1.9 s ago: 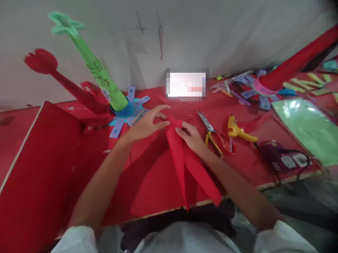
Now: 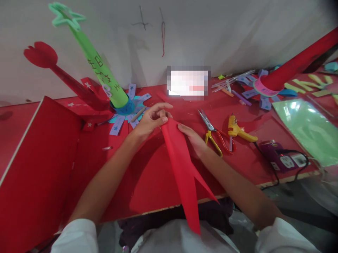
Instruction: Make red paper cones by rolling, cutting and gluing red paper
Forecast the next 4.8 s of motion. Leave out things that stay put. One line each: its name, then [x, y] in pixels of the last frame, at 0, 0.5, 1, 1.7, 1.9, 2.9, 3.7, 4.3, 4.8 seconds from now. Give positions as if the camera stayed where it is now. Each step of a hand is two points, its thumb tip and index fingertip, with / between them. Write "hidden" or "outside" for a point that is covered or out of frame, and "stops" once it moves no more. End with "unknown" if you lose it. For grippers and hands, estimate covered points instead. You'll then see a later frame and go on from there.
red paper sheet rolled into a cone: [183, 167] [187, 161] [185, 159] [191, 157] [186, 156] [189, 158] [191, 157] [184, 169] [194, 173]
left hand: [169, 119]/[170, 108] [167, 117]/[170, 107] [167, 117]/[169, 109] [167, 117]/[168, 109] [166, 114]/[168, 110] [164, 116]/[166, 108] [164, 120]/[166, 110] [167, 114]/[166, 108] [165, 113]/[164, 110]
right hand: [176, 125]/[171, 126] [177, 123]/[173, 126] [180, 121]/[176, 125] [177, 124]/[181, 132] stops

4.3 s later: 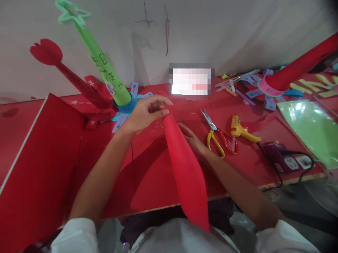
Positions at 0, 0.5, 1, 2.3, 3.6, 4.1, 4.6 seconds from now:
red paper sheet rolled into a cone: [186, 167] [196, 172] [188, 171] [189, 178] [197, 180] [188, 172] [184, 175]
left hand: [170, 113]/[169, 107] [168, 112]/[167, 108] [169, 115]/[170, 112] [180, 121]/[180, 119] [176, 139]/[186, 126] [168, 134]/[176, 123] [168, 129]/[172, 119]

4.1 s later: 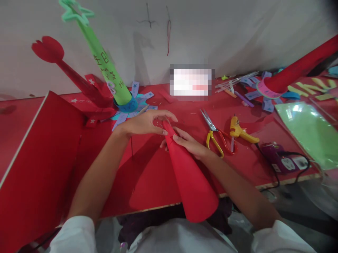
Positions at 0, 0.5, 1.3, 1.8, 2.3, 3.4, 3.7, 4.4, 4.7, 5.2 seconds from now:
red paper sheet rolled into a cone: [187, 171] [184, 174] [181, 175] [185, 175] [182, 177] [188, 157] [186, 158] [184, 155] [176, 143] [144, 120]
left hand: [168, 134]/[176, 123] [168, 128]/[173, 118] [174, 129]/[177, 120] [176, 120]/[178, 117] [174, 126]/[180, 121] [165, 114]/[165, 109] [165, 110]/[164, 109] [183, 107]/[181, 113] [165, 93]/[161, 103] [106, 73]/[120, 83]
right hand: [172, 135]/[163, 130] [178, 131]/[176, 135] [172, 133]/[179, 140] [177, 130]/[183, 139] [177, 133]/[184, 139] [177, 135]/[169, 121] [170, 138]/[166, 123] [179, 129]/[173, 123] [184, 120]/[177, 127] [183, 152]/[168, 126]

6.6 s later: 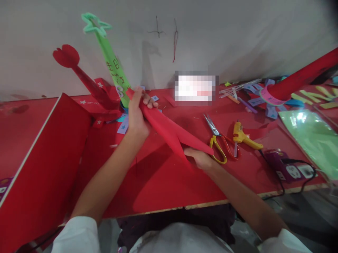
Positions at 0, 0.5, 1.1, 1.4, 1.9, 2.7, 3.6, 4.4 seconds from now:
red paper sheet rolled into a cone: [167, 130] [174, 138] [178, 138] [168, 129] [150, 134] [181, 144] [186, 160] [187, 156]
left hand: [141, 79]/[142, 94] [158, 93]/[156, 105] [167, 95]/[159, 105] [154, 88]/[147, 100] [149, 76]/[148, 89] [196, 103]/[185, 105] [203, 110]/[197, 105] [175, 85]/[179, 75]

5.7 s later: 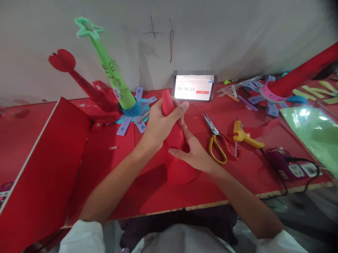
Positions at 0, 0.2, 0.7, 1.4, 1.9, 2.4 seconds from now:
left hand: [194, 102]/[178, 110] [189, 98]/[175, 106] [186, 95]/[172, 102] [194, 107]/[182, 107] [181, 100]/[171, 101] [186, 101]/[176, 104]
right hand: [166, 149]/[168, 121] [169, 159]/[163, 132] [168, 146]/[169, 126] [167, 153]/[166, 140] [169, 154]/[164, 136] [166, 154]/[165, 142]

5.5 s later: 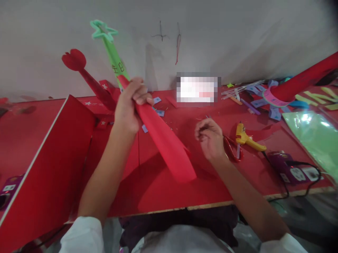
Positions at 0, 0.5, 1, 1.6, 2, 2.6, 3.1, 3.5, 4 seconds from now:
red paper sheet rolled into a cone: [158, 131] [180, 147] [190, 160] [188, 143] [191, 153] [191, 155] [188, 149] [185, 153] [180, 148]
left hand: [143, 80]/[135, 87] [201, 107]/[187, 110] [214, 111]/[198, 115] [209, 105]/[192, 112] [212, 110]/[195, 115] [210, 106]/[195, 114] [211, 108]/[193, 114] [201, 100]/[188, 110] [195, 101]/[184, 109]
right hand: [197, 130]/[199, 130] [173, 152]/[170, 147] [208, 156]/[173, 153] [177, 151]/[179, 145] [196, 152]/[177, 150] [201, 147]/[177, 151] [178, 154]/[177, 153] [192, 158]/[172, 157] [180, 160]/[170, 154]

